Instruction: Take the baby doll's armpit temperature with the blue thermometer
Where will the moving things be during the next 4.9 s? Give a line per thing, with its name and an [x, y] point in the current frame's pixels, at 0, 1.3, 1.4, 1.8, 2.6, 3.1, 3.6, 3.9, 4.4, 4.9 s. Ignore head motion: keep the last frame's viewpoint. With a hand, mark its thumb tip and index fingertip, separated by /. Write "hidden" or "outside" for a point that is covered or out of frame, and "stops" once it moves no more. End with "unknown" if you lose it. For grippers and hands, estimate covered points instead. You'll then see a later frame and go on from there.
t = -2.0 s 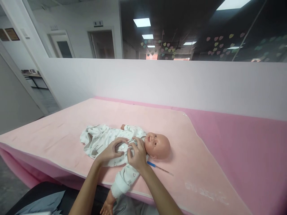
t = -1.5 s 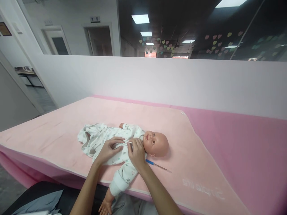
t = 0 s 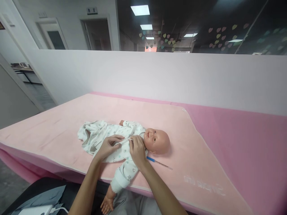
left hand: [121, 144]/[123, 143] [121, 143]/[123, 142] [121, 143]/[124, 142] [120, 144]/[122, 144] [121, 144]/[123, 144] [114, 145]/[115, 139] [111, 146]/[114, 142] [111, 146]/[113, 139] [111, 146]/[114, 141] [113, 146]/[116, 141]
right hand: [131, 139]/[129, 141] [131, 139]/[129, 141] [131, 139]/[129, 141] [131, 139]/[129, 140] [131, 140]/[129, 140] [122, 144]/[121, 143] [123, 144]/[122, 144] [115, 146]/[113, 142] [113, 144]/[113, 144] [115, 144]/[115, 145]

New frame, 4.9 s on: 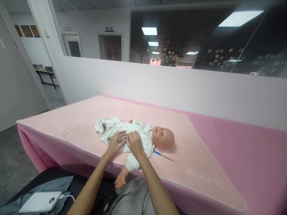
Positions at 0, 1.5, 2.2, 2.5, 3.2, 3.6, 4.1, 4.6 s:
blue-tipped thermometer: [164, 156] [164, 156] [164, 156] [164, 156] [164, 157] [196, 154] [177, 152] [174, 153]
right hand: [128, 137]/[127, 138] [130, 135]/[128, 138] [130, 135]/[128, 138] [131, 135]/[129, 137] [171, 158]/[168, 162] [193, 140]/[194, 158] [185, 144]/[195, 161] [185, 145]/[195, 164]

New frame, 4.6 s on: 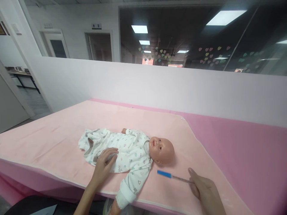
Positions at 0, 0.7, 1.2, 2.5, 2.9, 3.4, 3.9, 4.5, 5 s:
left hand: [116, 155]/[118, 153] [116, 155]/[118, 153] [123, 151]/[126, 147] [125, 153]/[128, 151] [128, 154]/[129, 153] [128, 150]/[129, 148] [129, 151]/[129, 148] [116, 154]/[115, 153] [118, 153]/[118, 153]
right hand: [190, 167]/[204, 192] [188, 167]/[201, 191] [190, 189]/[179, 183] [142, 154]/[139, 154] [139, 157]/[136, 155] [139, 154]/[136, 154] [139, 155]/[137, 156] stops

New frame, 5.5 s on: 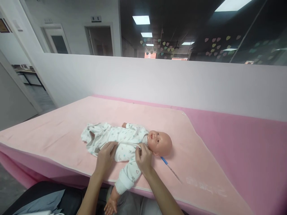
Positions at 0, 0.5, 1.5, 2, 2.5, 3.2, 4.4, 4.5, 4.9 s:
blue-tipped thermometer: [171, 169] [171, 169] [172, 168] [150, 138] hidden hidden hidden hidden hidden
left hand: [116, 146]/[118, 144] [117, 146]/[118, 144] [138, 132]/[139, 132] [131, 127]/[132, 123] [131, 127]/[131, 125] [139, 126]/[138, 125] [138, 127]/[134, 131] stops
right hand: [139, 146]/[137, 149] [139, 147]/[137, 149] [183, 175]/[181, 175] [161, 144]/[159, 147] [141, 128]/[138, 128] [162, 130]/[159, 131] [168, 131]/[163, 131] stops

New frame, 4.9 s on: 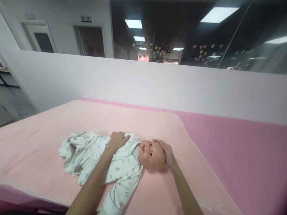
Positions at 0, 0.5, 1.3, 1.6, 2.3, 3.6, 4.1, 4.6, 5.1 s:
right hand: [161, 140]/[156, 139] [162, 140]/[158, 139] [168, 138]/[163, 135] [160, 141]/[154, 142] [161, 141]/[156, 142] [160, 140]/[155, 143] [173, 137]/[167, 133] [165, 139]/[159, 137] [165, 139]/[159, 136]

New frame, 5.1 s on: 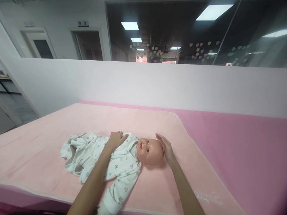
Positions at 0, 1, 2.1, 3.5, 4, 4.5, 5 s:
blue-tipped thermometer: hidden hidden hidden [131, 137] [147, 123] [145, 121] [155, 175]
left hand: [127, 135]/[123, 139] [127, 135]/[123, 139] [128, 158]/[132, 149] [121, 135]/[124, 134] [123, 137]/[125, 138] [122, 135]/[125, 137] [127, 145]/[129, 146]
right hand: [161, 137]/[156, 135] [161, 137]/[156, 137] [156, 138]/[152, 139] [143, 130]/[146, 139] [155, 114]/[164, 124] [154, 113]/[161, 124] [166, 175]/[168, 181]

